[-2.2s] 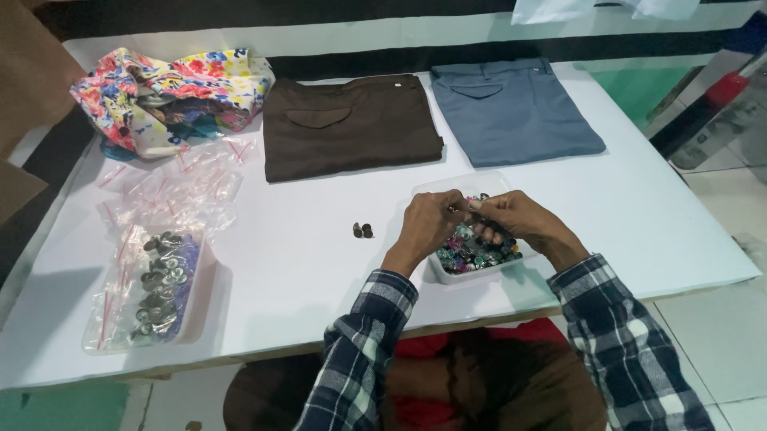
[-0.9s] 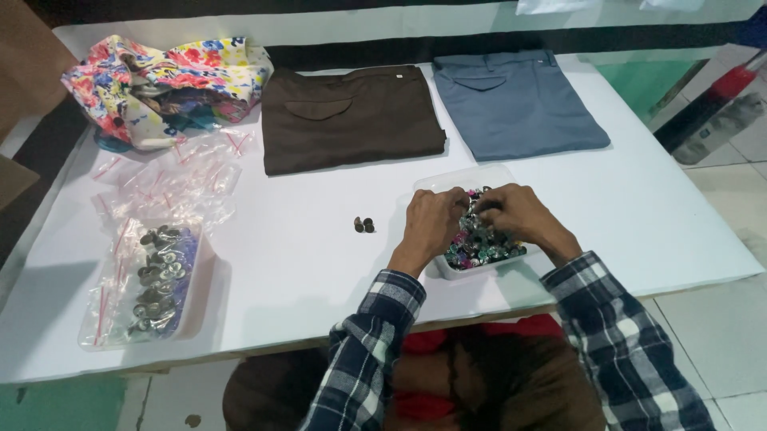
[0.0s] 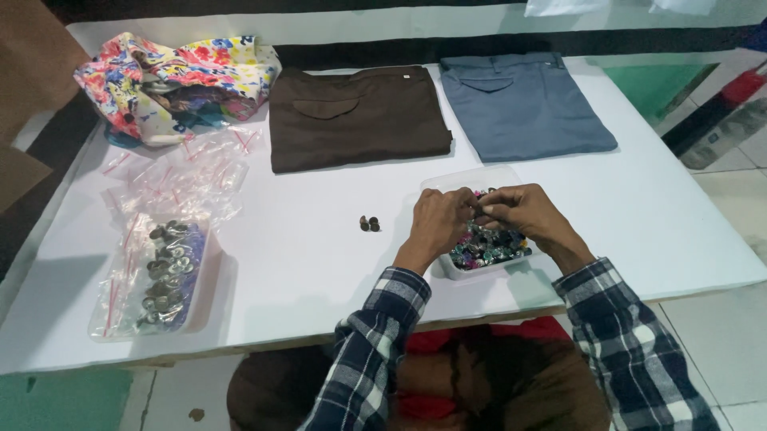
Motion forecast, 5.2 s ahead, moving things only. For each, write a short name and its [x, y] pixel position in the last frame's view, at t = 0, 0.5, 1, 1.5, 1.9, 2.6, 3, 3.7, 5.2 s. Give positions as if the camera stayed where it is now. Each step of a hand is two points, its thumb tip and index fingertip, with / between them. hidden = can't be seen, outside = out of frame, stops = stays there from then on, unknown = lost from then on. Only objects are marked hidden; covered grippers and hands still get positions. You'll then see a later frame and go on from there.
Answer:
dark round button: hidden [441, 193] [363, 245] [359, 234] [361, 231] [363, 231] stops
dark round button: [478, 207] [448, 193] [375, 242] [374, 233] [373, 230] [374, 232] stops
left hand: [466, 216]/[472, 206] [442, 196]/[443, 191] [359, 249]/[362, 241] [362, 240]/[356, 225] [362, 239]/[357, 227] [364, 237]/[357, 224] [365, 243]/[357, 227] [448, 235]/[460, 231] [449, 198]/[462, 182]
right hand: [483, 211]/[477, 201] [453, 200]/[440, 187] [385, 240]/[378, 236] [376, 241]/[382, 228] [375, 242]/[383, 228] [374, 242]/[383, 228] [374, 242]/[384, 228] [489, 237]/[489, 229] [475, 206]/[476, 199]

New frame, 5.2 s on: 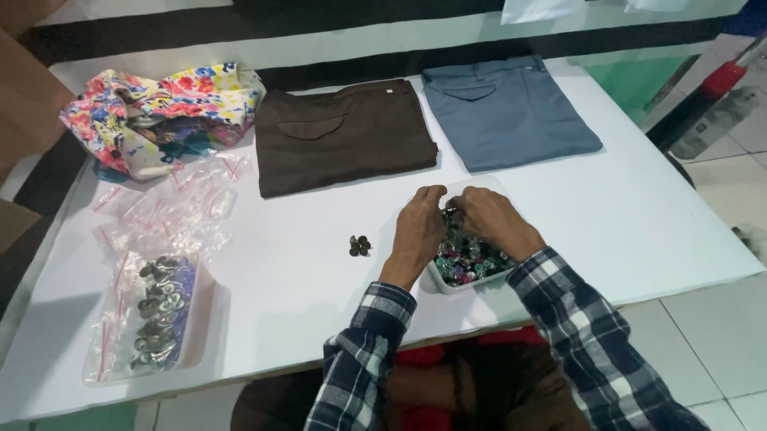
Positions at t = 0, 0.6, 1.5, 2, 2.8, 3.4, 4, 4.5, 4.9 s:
dark round button: hidden hidden hidden hidden [463, 212] [459, 204] [458, 202] [446, 206] [441, 204]
left hand: [433, 208]/[445, 192] [430, 212]/[445, 191] [433, 211]/[441, 189] [432, 215]/[446, 197] [437, 217]/[451, 203] [460, 200]/[449, 187] [456, 206]/[453, 181] [447, 210]/[453, 202] [446, 208]/[450, 201]
right hand: [460, 214]/[461, 207] [473, 223]/[466, 222] [452, 216]/[452, 216] [469, 213]/[462, 216] [469, 218]/[461, 218] [468, 207]/[456, 192] [464, 203]/[457, 173] [474, 237]/[465, 234] [475, 249]/[467, 240]

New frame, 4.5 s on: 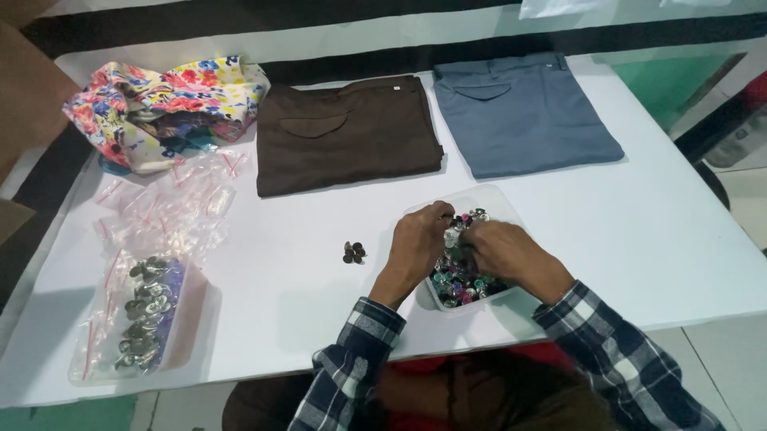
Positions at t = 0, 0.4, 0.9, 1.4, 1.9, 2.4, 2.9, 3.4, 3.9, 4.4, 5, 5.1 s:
dark round button: [446, 217] [439, 215] [443, 216] [442, 216] [440, 216] [438, 216] [447, 220] [423, 234] [336, 288] [342, 267] stops
dark round button: hidden hidden hidden hidden hidden [462, 235] [458, 222] [430, 239] [345, 285] [352, 266] stops
left hand: [446, 221]/[453, 213] [445, 219]/[449, 212] [446, 221]/[451, 213] [447, 225]/[452, 218] [447, 226]/[453, 221] [448, 216]/[449, 210] [446, 221]/[445, 208] [428, 231]/[426, 218] [336, 290]/[335, 282] [337, 270]/[338, 263] [340, 274]/[335, 263] [342, 275]/[336, 263]
right hand: [475, 250]/[465, 246] [474, 263]/[468, 253] [472, 272]/[472, 267] [473, 250]/[463, 243] [482, 268]/[481, 264] [466, 242]/[463, 237] [462, 225]/[453, 218] [429, 239]/[421, 218] [351, 290]/[341, 280] [358, 270]/[357, 262] [358, 274]/[364, 263] [358, 273]/[364, 261]

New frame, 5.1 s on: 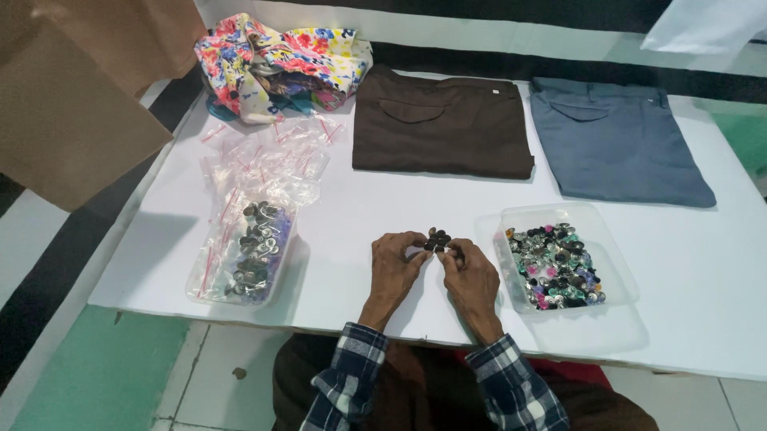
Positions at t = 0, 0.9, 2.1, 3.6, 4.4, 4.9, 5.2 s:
left hand: [429, 254]/[426, 242] [521, 251]/[526, 256] [519, 248]/[525, 248] [544, 249]/[551, 242] [528, 239]/[543, 233] [526, 243]/[541, 241] [516, 242]/[548, 235]
right hand: [442, 256]/[449, 245] [556, 271]/[547, 263] [551, 270]/[547, 264] [581, 245]/[570, 232] [576, 250]/[566, 241] [573, 284]/[545, 289] [575, 266]/[544, 255]

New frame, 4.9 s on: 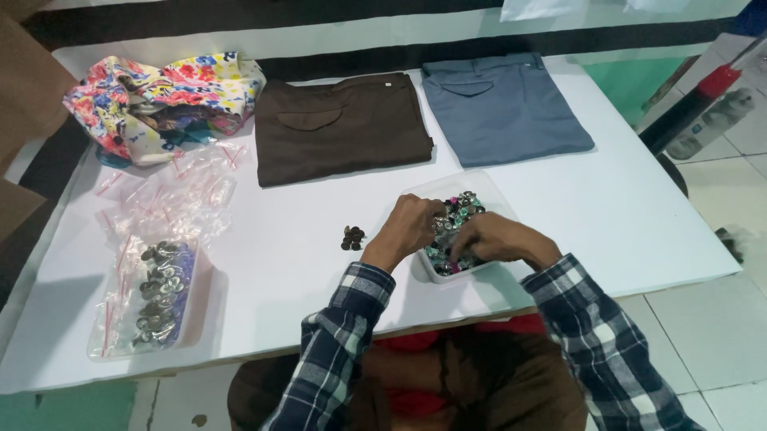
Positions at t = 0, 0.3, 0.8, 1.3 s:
left hand: [429, 222]/[442, 217] [420, 223]/[446, 210] [421, 225]/[451, 195] [415, 215]/[438, 190]
right hand: [470, 249]/[449, 261] [473, 233]/[447, 229] [471, 227]/[456, 224] [452, 228]/[444, 226]

